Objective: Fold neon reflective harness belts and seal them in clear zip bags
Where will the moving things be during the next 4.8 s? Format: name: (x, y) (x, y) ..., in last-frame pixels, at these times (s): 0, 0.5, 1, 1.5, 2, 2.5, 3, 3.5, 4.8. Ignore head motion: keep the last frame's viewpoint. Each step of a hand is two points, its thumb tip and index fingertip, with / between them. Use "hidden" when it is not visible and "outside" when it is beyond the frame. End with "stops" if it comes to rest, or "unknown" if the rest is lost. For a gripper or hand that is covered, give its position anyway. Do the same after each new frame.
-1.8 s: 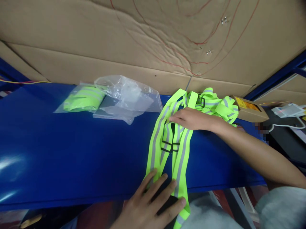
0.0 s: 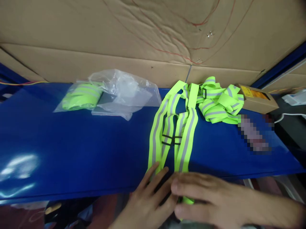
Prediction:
neon reflective harness belt: (172, 141) (180, 145) (182, 146) (181, 147) (178, 151) (179, 152) (183, 143) (185, 139) (186, 139)
right hand: (194, 228)/(176, 199) (199, 204)/(186, 172) (189, 183)/(183, 151) (191, 186)/(184, 156) (196, 193)/(184, 183) outside/(190, 200) (195, 193)/(191, 185) (193, 185)/(192, 178) (204, 174)/(198, 165)

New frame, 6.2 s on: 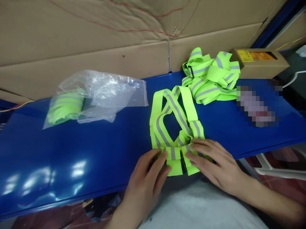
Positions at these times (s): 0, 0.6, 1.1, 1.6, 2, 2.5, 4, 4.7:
neon reflective harness belt: (177, 137) (179, 145) (178, 139) (176, 137) (178, 152) (177, 148) (177, 132) (176, 131)
left hand: (167, 169)/(167, 155) (156, 178)/(169, 159) (172, 164)/(165, 156) (167, 153)/(164, 145) (168, 179)/(167, 160) (161, 156)/(156, 145) (174, 119)/(172, 121) (170, 107)/(171, 107)
right hand: (195, 166)/(188, 155) (204, 179)/(194, 167) (192, 155)/(192, 151) (187, 146)/(189, 138) (198, 174)/(192, 147) (186, 150)/(193, 147) (184, 133)/(179, 127) (175, 141)/(171, 122)

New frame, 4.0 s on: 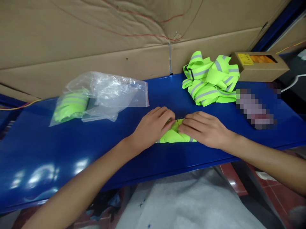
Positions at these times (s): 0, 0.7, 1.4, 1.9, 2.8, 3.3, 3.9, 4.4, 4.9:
neon reflective harness belt: (175, 132) (175, 131) (173, 114) (172, 112) (169, 117) (180, 100) (177, 104) (179, 108) (178, 102)
clear zip bag: (121, 92) (121, 92) (121, 92) (121, 92) (121, 92) (123, 94) (130, 97) (133, 94) (147, 83)
left hand: (173, 119)/(171, 121) (169, 108)/(170, 108) (169, 120)/(165, 107) (165, 119)/(165, 107) (169, 123)/(165, 100) (151, 102)/(142, 94) (156, 108)/(155, 108) (150, 100)/(149, 104) (165, 116)/(169, 113)
right hand: (182, 133)/(177, 128) (174, 141)/(170, 123) (168, 129)/(167, 109) (164, 125)/(171, 111) (167, 117)/(168, 117) (172, 101)/(187, 103) (169, 104)/(175, 106) (168, 107)/(180, 110) (170, 103)/(173, 102)

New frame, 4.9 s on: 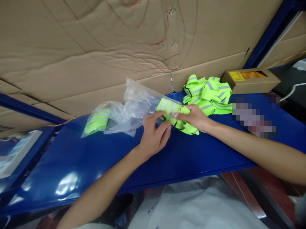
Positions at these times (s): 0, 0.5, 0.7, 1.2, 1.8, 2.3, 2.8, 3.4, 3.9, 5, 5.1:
neon reflective harness belt: (178, 116) (177, 117) (177, 112) (160, 118) (149, 111) (154, 120) (156, 119) (165, 115) (159, 128) (157, 139) (156, 144)
clear zip bag: (153, 103) (162, 107) (166, 99) (155, 113) (146, 108) (151, 119) (155, 119) (166, 114) (159, 127) (155, 138) (154, 143)
left hand: (167, 127)/(171, 125) (173, 133)/(179, 132) (169, 126)/(162, 121) (170, 122)/(174, 116) (157, 115)/(163, 111) (164, 132)/(175, 123) (154, 117)/(172, 121) (171, 140)/(158, 128) (159, 135)/(157, 125) (142, 132)/(131, 122) (141, 132)/(131, 121)
right hand: (171, 116)/(174, 116) (172, 111)/(178, 110) (175, 103)/(185, 107) (158, 108)/(166, 112) (161, 117)/(157, 99) (166, 126)/(160, 112) (161, 125)/(159, 111) (162, 107)/(179, 109) (158, 123)/(168, 117) (174, 127)/(175, 124) (174, 127)/(176, 124)

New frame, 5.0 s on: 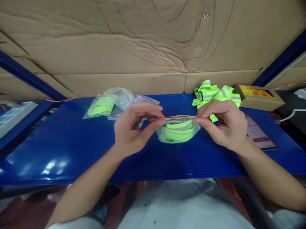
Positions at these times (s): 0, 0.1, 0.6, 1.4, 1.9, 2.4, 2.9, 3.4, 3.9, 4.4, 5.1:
neon reflective harness belt: (178, 130) (177, 136) (179, 146) (178, 147) (177, 152) (169, 180) (167, 182) (174, 175) (179, 172) (179, 174) (179, 176)
clear zip bag: (178, 129) (177, 134) (179, 145) (178, 146) (177, 151) (169, 178) (167, 181) (174, 173) (178, 170) (178, 173) (177, 174)
left hand: (164, 122)/(160, 109) (163, 121)/(160, 107) (183, 137)/(182, 128) (180, 137)/(180, 122) (177, 141)/(187, 129) (180, 159)/(189, 159) (175, 163)/(183, 165) (183, 155)/(183, 151) (183, 151)/(183, 142) (182, 155)/(180, 153) (177, 155)/(174, 155)
right hand: (194, 123)/(198, 120) (195, 123)/(199, 120) (188, 134)/(187, 120) (186, 135)/(183, 126) (183, 136)/(182, 128) (189, 155)/(185, 147) (192, 165)/(196, 162) (194, 155)/(198, 155) (194, 150)/(197, 150) (192, 156)/(195, 155) (186, 157)/(190, 156)

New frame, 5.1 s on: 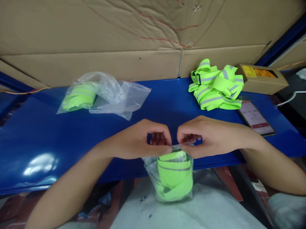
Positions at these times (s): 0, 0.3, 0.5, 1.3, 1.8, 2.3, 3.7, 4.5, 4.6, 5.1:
neon reflective harness belt: (175, 176) (175, 176) (175, 177) (176, 176) (176, 176) (177, 176) (177, 169) (185, 155) (179, 149) (131, 85)
clear zip bag: (173, 174) (173, 174) (173, 175) (175, 174) (176, 174) (177, 174) (178, 166) (185, 152) (179, 147) (136, 85)
left hand: (172, 152)/(169, 150) (171, 154)/(169, 150) (167, 158)/(164, 154) (165, 160)/(163, 154) (163, 157)/(156, 156) (167, 153)/(163, 153) (170, 141)/(162, 143) (166, 122)/(157, 124) (163, 117)/(158, 119) (122, 96)/(119, 80)
right hand: (182, 154)/(187, 151) (184, 153)/(189, 152) (185, 152)/(189, 151) (182, 152)/(186, 151) (181, 151)/(183, 151) (177, 152)/(180, 151) (178, 145)/(181, 141) (183, 124)/(183, 121) (183, 118)/(186, 118) (184, 113)/(180, 106)

